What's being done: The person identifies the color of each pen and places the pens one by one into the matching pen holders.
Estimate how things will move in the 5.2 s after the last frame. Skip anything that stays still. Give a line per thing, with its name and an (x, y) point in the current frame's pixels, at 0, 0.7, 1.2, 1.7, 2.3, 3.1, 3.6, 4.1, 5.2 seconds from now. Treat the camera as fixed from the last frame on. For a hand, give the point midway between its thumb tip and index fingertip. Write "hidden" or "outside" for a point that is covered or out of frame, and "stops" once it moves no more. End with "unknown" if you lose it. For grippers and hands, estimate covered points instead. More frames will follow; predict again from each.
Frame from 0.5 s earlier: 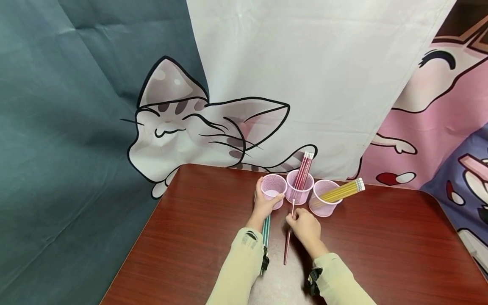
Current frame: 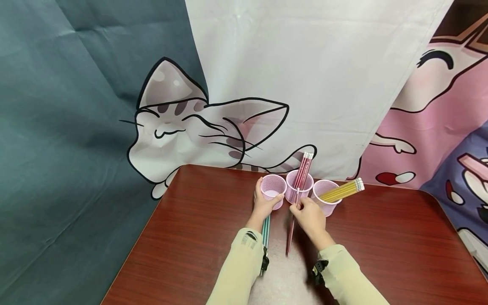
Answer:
red pencil: (293, 223) (302, 191) (310, 167) (311, 172) (307, 177) (306, 174) hidden hidden hidden
left hand: (272, 187) (272, 186) (272, 187) (272, 187) (272, 187) (272, 187) (266, 185) (255, 228) (252, 234)
right hand: (297, 210) (307, 180) (316, 159) (316, 164) (311, 172) (324, 183) (335, 196) (331, 192) unknown

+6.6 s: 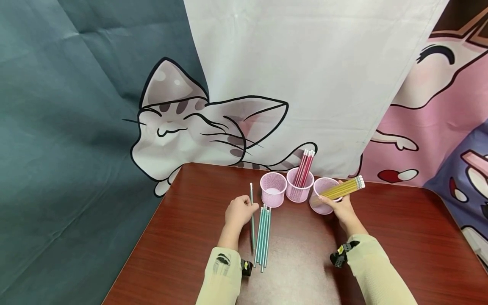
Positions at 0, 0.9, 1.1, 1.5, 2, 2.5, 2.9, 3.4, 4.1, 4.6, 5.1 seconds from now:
teal striped pencil: (252, 219) (255, 198) (255, 195) (254, 185) (253, 177) (261, 187) (263, 189) stops
left hand: (251, 209) (253, 195) (253, 191) (249, 181) (248, 177) (258, 186) (261, 190) (261, 189) (260, 190) (258, 196) (257, 219)

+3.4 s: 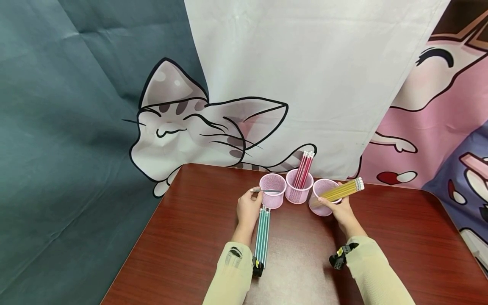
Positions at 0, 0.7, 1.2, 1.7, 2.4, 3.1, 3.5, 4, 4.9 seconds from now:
left hand: (261, 191) (260, 192) (258, 197) (256, 220) (256, 225) (257, 228) (257, 227) (256, 226) (253, 221)

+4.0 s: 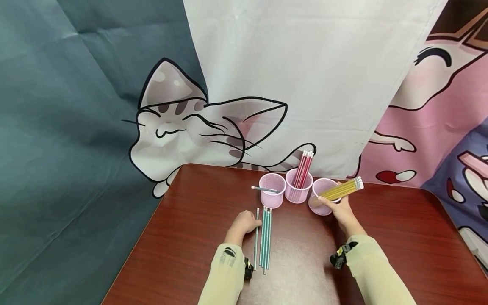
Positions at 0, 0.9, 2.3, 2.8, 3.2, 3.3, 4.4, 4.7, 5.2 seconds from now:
teal striped pencil: (256, 239) (258, 236) (250, 193) (251, 189) (251, 188) (252, 188) (261, 191) stops
left hand: (256, 226) (253, 221) (242, 189) (243, 187) (242, 187) (243, 187) (256, 191) (258, 192) (259, 200)

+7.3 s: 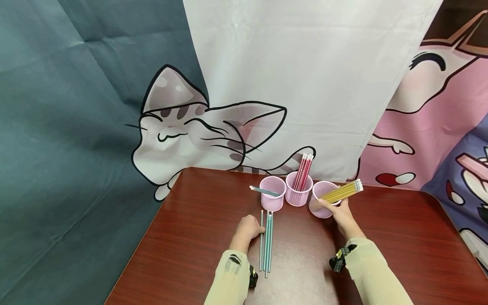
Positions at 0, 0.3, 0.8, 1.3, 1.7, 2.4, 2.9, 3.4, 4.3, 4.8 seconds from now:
teal striped pencil: (262, 240) (260, 240) (259, 240) (259, 238) (259, 235) (261, 232) (262, 225) (261, 215) (263, 206) (263, 199)
left hand: (261, 232) (261, 232) (260, 232) (259, 229) (261, 225) (263, 221) (264, 215) (262, 208) (261, 194) (258, 190)

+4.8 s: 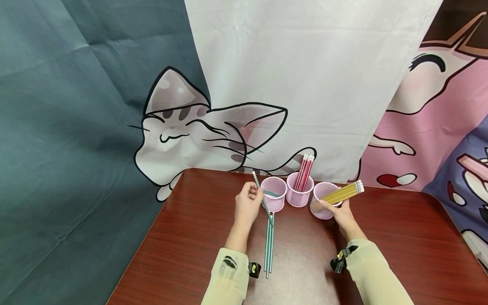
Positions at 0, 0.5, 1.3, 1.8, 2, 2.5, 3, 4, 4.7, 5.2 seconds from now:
teal striped pencil: (264, 199) (259, 192) (259, 188) (263, 192) (264, 193) stops
left hand: (259, 190) (253, 184) (252, 185) (257, 191) (259, 193) (260, 196) (262, 198) (264, 221) (264, 230) (265, 231)

